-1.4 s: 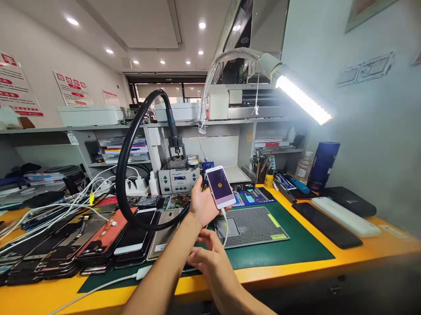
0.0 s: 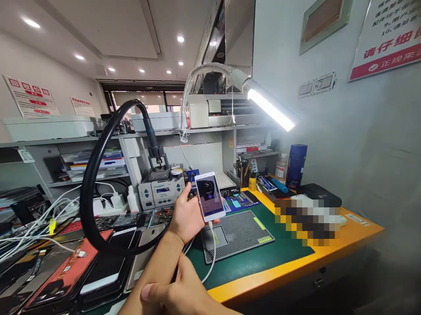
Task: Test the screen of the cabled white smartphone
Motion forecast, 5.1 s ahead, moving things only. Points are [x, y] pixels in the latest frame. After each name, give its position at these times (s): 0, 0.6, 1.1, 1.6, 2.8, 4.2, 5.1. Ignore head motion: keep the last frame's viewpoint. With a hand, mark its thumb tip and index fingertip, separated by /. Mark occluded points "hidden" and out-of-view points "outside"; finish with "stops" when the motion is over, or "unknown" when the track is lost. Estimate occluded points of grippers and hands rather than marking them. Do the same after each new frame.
white smartphone: [210, 196] [210, 197] [210, 197] [209, 198] [209, 200] [217, 208] [220, 202]
white charging cable: [214, 258] [214, 256] [214, 255] [213, 254] [210, 275] [220, 264] [221, 256]
left hand: [195, 184]/[215, 184] [194, 184]/[216, 186] [194, 185]/[215, 187] [194, 184]/[214, 187] [195, 187]/[215, 193] [209, 199]/[223, 202] [212, 199]/[223, 201]
right hand: [142, 296]/[158, 260] [146, 296]/[156, 264] [149, 287]/[156, 270] [146, 290]/[155, 272] [226, 187]/[223, 185] [225, 212]/[214, 203] [230, 204]/[217, 197]

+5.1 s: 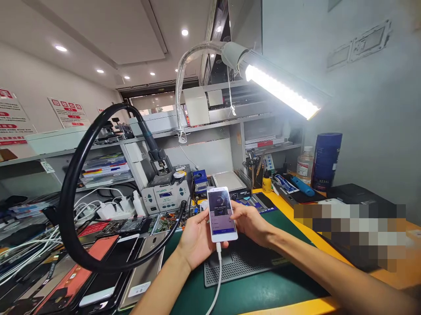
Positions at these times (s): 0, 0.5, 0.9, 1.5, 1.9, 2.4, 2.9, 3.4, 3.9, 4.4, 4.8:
left hand: [212, 208]/[226, 211] [201, 203]/[223, 208] [203, 203]/[227, 208] [208, 205]/[228, 207] [208, 206]/[228, 206] [209, 205]/[229, 208] [210, 207]/[228, 209] stops
right hand: [232, 217]/[218, 207] [230, 216]/[220, 210] [230, 224]/[218, 211] [228, 223]/[219, 212] [224, 213]/[218, 212] [224, 205]/[218, 213] [225, 217]/[217, 211] [226, 221]/[218, 212] [224, 219]/[218, 212] [222, 215]/[218, 212] [224, 207]/[218, 212]

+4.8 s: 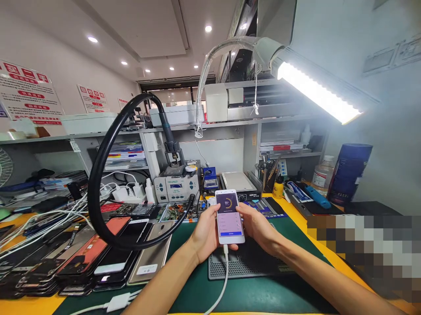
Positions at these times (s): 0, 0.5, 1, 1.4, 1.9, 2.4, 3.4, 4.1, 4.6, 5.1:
white charging cable: [225, 285] [224, 288] [223, 290] [220, 295] [222, 291] [227, 284] [229, 273] [227, 285] [226, 287] [226, 283]
right hand: [235, 205]/[227, 210] [234, 213]/[226, 207] [234, 206]/[227, 209] [234, 205]/[227, 211] [235, 218]/[227, 210] [231, 217]/[226, 210] [234, 216]/[230, 211] [234, 208]/[229, 211] stops

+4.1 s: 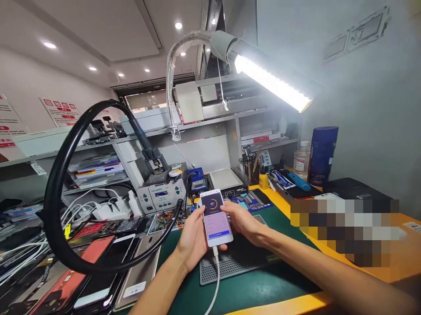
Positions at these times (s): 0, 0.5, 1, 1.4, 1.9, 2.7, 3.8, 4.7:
right hand: [218, 207]/[215, 211] [218, 208]/[214, 209] [217, 208]/[212, 209] [217, 211]/[211, 208] [216, 216]/[211, 210] [220, 202]/[213, 213] [219, 203]/[214, 212] [221, 200]/[212, 208]

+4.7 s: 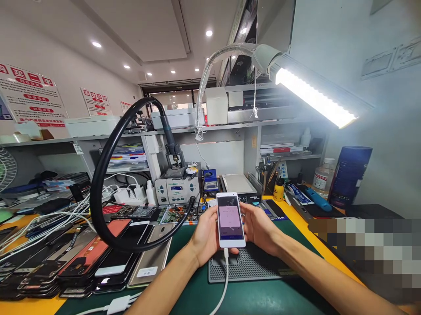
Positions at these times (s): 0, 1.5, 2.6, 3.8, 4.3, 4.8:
white charging cable: [226, 287] [225, 287] [225, 289] [223, 297] [223, 297] [222, 293]

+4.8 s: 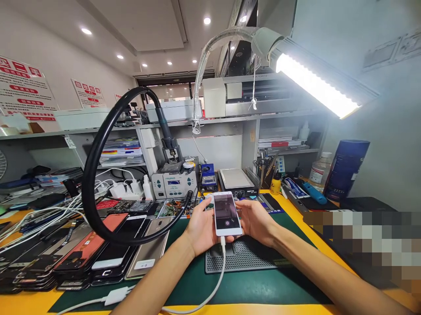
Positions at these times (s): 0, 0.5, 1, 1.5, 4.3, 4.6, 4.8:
white smartphone: [227, 214] [227, 214] [227, 215] [227, 214] [232, 215] [233, 214] [236, 215]
white charging cable: [218, 283] [217, 282] [217, 277] [214, 276] [203, 308] [213, 296] [206, 303]
right hand: [233, 204]/[226, 208] [227, 223]/[224, 214] [233, 217]/[228, 218] [237, 215]/[229, 216] [239, 218]/[230, 212] [239, 217]/[232, 212] [239, 215]/[232, 211]

